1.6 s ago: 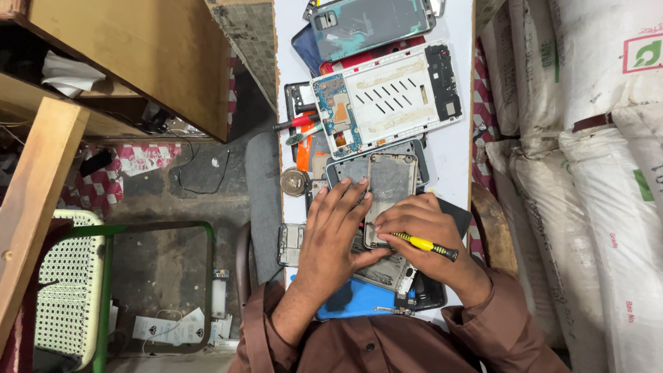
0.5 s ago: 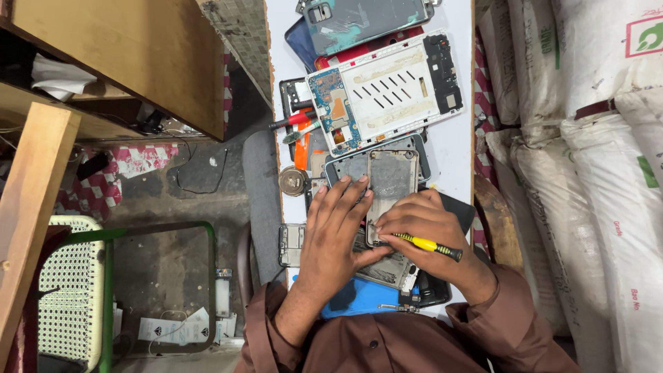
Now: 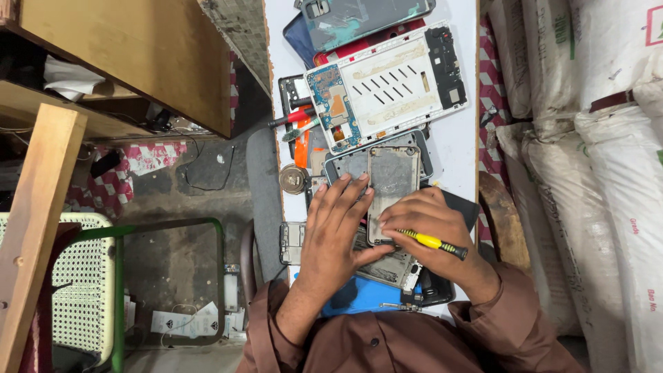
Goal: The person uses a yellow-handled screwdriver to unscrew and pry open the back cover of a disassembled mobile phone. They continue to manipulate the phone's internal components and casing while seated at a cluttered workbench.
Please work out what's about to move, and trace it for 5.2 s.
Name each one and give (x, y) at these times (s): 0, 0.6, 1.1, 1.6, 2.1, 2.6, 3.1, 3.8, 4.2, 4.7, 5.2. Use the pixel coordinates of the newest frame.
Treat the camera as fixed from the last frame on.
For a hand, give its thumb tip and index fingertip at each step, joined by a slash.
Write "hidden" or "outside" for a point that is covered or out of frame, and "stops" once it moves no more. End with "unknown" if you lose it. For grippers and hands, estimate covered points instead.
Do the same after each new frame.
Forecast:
right hand: (385, 237)/(384, 228) (382, 244)/(385, 235) (382, 240)/(383, 231) (384, 243)/(385, 234) (383, 238)/(384, 230) (384, 237)/(383, 229) (382, 240)/(379, 231) (381, 245)/(383, 236) (383, 242)/(382, 234) (380, 249)/(381, 241) (380, 244)/(382, 235)

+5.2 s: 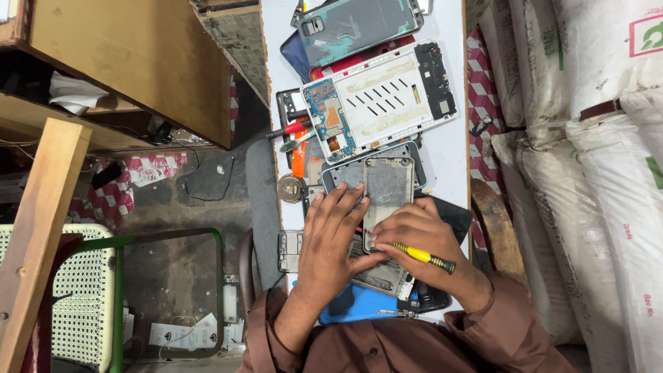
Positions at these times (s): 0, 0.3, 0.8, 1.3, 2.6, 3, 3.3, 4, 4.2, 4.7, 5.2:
yellow-handled screwdriver: (418, 255) (419, 252) (420, 254) (424, 255) (430, 246) (428, 248) (429, 251) (426, 251) (426, 250) (423, 254) (413, 255)
left hand: (385, 256)/(366, 201) (385, 256)/(366, 201) (384, 257)/(365, 200) (384, 257)/(366, 201) (375, 247)/(373, 220) (372, 236)/(372, 227) (371, 232)/(370, 227) (340, 255)/(336, 257) (297, 251)/(287, 258) (221, 249)/(207, 239) (374, 268)/(351, 220)

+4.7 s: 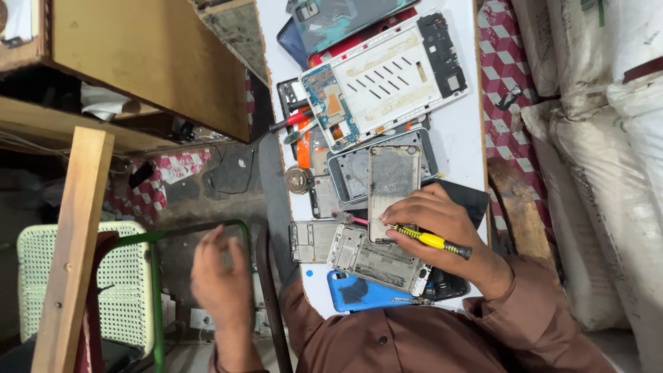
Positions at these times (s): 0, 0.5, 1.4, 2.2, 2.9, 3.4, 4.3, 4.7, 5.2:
yellow-handled screwdriver: (432, 240) (422, 242) stops
left hand: (235, 241)/(222, 231) (384, 256)/(357, 208) (380, 245)/(363, 215) stops
right hand: (391, 238)/(387, 224) (384, 237)/(382, 225) (379, 238)/(379, 229) (377, 245)/(380, 236) (379, 236)/(380, 228) (378, 236)/(379, 228) (379, 238)/(378, 228) (380, 234)/(380, 223) (379, 234)/(378, 223)

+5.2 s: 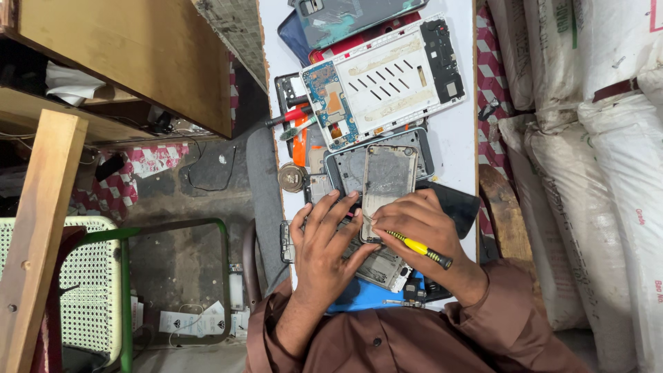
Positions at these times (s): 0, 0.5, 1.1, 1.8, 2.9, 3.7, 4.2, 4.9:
right hand: (377, 236)/(378, 224) (376, 237)/(379, 227) (376, 242)/(379, 232) (376, 247)/(379, 238) (378, 242)/(379, 232) stops

